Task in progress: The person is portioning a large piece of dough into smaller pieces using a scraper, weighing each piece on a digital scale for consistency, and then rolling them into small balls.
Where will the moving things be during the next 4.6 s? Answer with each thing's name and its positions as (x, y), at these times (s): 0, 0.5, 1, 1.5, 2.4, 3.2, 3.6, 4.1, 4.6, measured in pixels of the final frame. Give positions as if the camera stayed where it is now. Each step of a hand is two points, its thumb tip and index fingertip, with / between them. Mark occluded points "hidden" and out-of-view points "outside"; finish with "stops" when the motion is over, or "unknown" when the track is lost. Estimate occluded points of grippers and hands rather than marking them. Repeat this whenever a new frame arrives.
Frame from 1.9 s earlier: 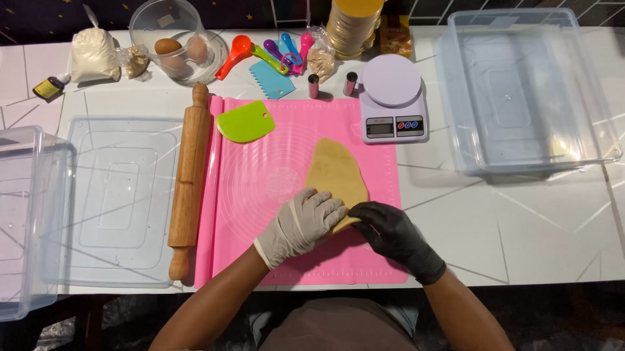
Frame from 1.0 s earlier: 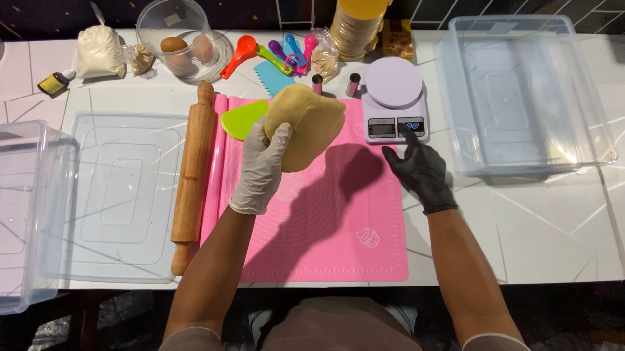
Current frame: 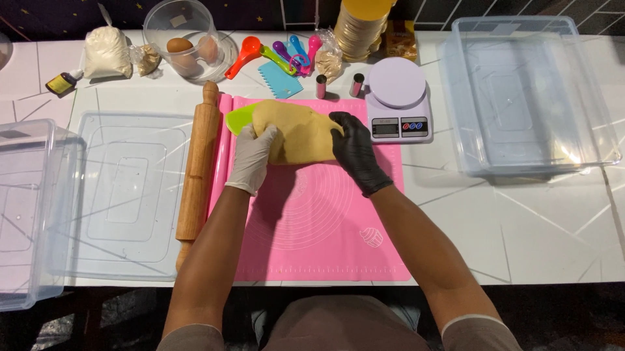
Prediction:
green plastic dough scraper: (243, 118) (256, 108) (254, 110) (247, 95) (350, 151) (340, 146) (340, 116) (327, 112) (328, 125)
left hand: (275, 125)/(268, 121) (242, 127)/(240, 113) (242, 127)/(234, 110) (222, 97)/(232, 95) (299, 155)/(291, 128) (301, 149)/(304, 124) (304, 151)/(307, 125) (309, 153)/(310, 126) (317, 152)/(312, 125)
right hand: (333, 130)/(331, 114) (334, 166)/(322, 147) (337, 162)/(322, 146) (329, 160)/(323, 145) (353, 153)/(362, 134) (335, 164)/(337, 133) (341, 124)/(345, 98) (330, 117)/(328, 94) (332, 134)/(332, 109)

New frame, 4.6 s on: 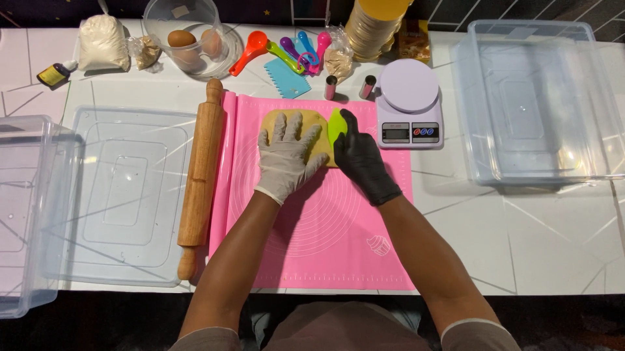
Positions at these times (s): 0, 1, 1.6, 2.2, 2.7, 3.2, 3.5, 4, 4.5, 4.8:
green plastic dough scraper: (337, 130) (368, 207) (363, 221) (363, 221) (363, 221) (362, 222) (365, 215) (381, 214) (398, 217) (395, 210)
small portion of yellow dough: hidden (356, 168) (348, 169) (413, 87) (423, 85) stops
left hand: (324, 156)/(319, 128) (320, 153)/(318, 127) (318, 153)/(318, 128) (320, 152)/(316, 123) (320, 152)/(318, 125) (319, 154)/(317, 127) (324, 170)/(321, 134) (352, 220)/(353, 196) (373, 220)/(378, 193) (379, 225)/(370, 197)
right hand: (340, 139)/(342, 112) (375, 214)/(368, 192) (337, 187)/(356, 168) (414, 85)/(424, 74) (376, 246)/(370, 192) (370, 249)/(374, 216) (372, 232)/(379, 190) (400, 227)/(416, 197) (428, 213)/(431, 212) (426, 207)/(420, 203)

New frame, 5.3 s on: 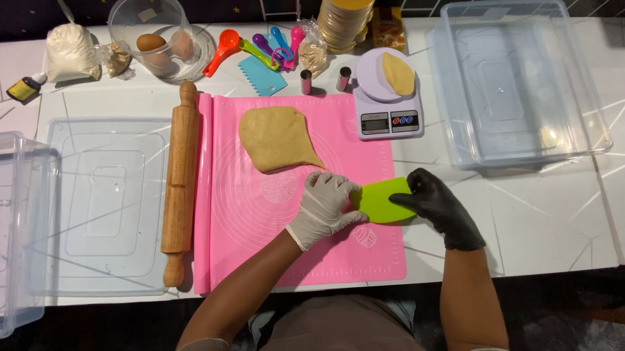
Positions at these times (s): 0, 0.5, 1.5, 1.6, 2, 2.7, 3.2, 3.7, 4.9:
green plastic dough scraper: (385, 200) (344, 160) (300, 155) (301, 153) (324, 151) (280, 127) stops
thin strip of dough: hidden hidden hidden hidden hidden (312, 161) (320, 160) (406, 82) hidden
left hand: (365, 221)/(355, 190) (289, 148)/(295, 126) (297, 152)/(296, 125) (296, 152)/(296, 125) (295, 149)/(295, 125) (261, 130)/(254, 111) (268, 133)/(255, 111) (268, 132)/(256, 113) (270, 135)/(265, 114)
right hand: (386, 198)/(405, 190) (350, 156)/(358, 138) (307, 169)/(312, 136) (306, 159)/(314, 131) (330, 163)/(329, 136) (289, 126)/(289, 96) (314, 170)/(320, 159) (394, 91)/(408, 81) (306, 138)/(316, 120)

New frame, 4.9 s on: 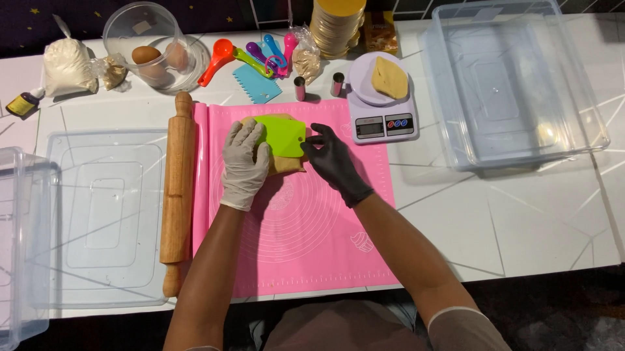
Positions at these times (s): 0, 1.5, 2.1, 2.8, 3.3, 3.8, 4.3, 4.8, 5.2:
green plastic dough scraper: (280, 136) (331, 156) (302, 162) (311, 160) (289, 128) stops
tiny scrap of dough: hidden hidden hidden (301, 173) (301, 173) (321, 172) (390, 71) (387, 77) (387, 77)
left hand: (265, 142)/(260, 122) (285, 159)/(280, 135) (262, 146)/(263, 130) (262, 143)/(260, 129) (283, 147)/(274, 126) (296, 169)/(273, 124) (295, 164)/(275, 132) (296, 167)/(275, 125) (286, 159)/(270, 129)
right hand: (301, 144)/(311, 126) (332, 153)/(333, 129) (314, 156)/(310, 159) (323, 155)/(320, 157) (303, 153)/(305, 138) (314, 180)/(317, 173) (390, 71)/(393, 67) (366, 151)/(363, 144) (347, 192)/(349, 192)

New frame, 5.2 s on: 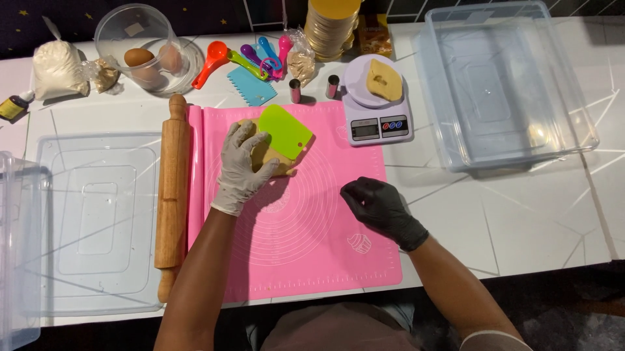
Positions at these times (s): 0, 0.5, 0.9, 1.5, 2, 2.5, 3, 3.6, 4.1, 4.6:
small portion of yellow dough: (384, 80) (384, 80) (384, 80) (378, 75) (385, 107) (329, 201) (325, 200) (332, 201) (330, 202) (324, 211)
left hand: (280, 162)/(264, 132) (272, 158)/(262, 133) (272, 156)/(262, 132) (265, 153)/(257, 132) (264, 154)/(259, 133) (286, 171)/(293, 170) (312, 213)/(316, 190) (324, 202)/(322, 196) (322, 211)/(322, 193) (318, 215)/(323, 204)
right hand: (342, 193)/(344, 193) (342, 194)/(344, 193) (369, 143)/(368, 139) (374, 86)/(379, 67) (397, 99)/(398, 86) (337, 209)/(330, 187) (332, 210)/(327, 196) (336, 209)/(334, 195) (332, 209)/(329, 197) (326, 218)/(322, 201)

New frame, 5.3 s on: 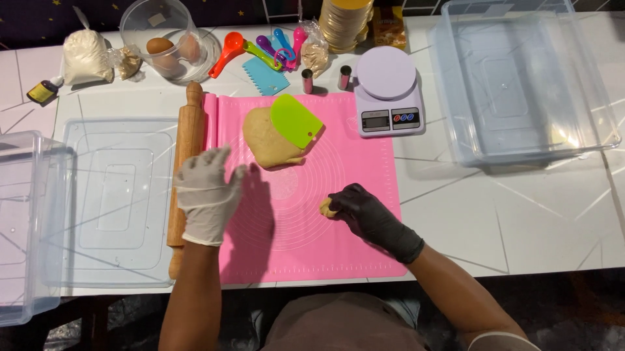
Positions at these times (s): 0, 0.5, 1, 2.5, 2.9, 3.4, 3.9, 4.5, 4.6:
wooden rolling pin: (186, 178) (186, 178) (186, 178) (205, 158) (334, 223) (346, 223) (346, 209) (348, 231) (349, 221)
small portion of yellow dough: (329, 207) (330, 204) (333, 204) (348, 218) (348, 212) (347, 204) stops
left hand: (240, 168)/(230, 148) (218, 166)/(184, 144) (253, 175)/(229, 153) (214, 191)/(184, 171) (332, 245)/(329, 202) (293, 217)/(289, 210) (295, 200)/(298, 199) (302, 234)/(297, 212) (300, 211)/(295, 195)
right hand: (324, 219)/(327, 210) (327, 212)/(323, 205) (328, 211)/(321, 196) (347, 226)/(346, 198) (384, 209)/(395, 187) (397, 206)/(409, 213) (394, 195)/(405, 199) (399, 222)/(404, 211) (396, 205)/(405, 198)

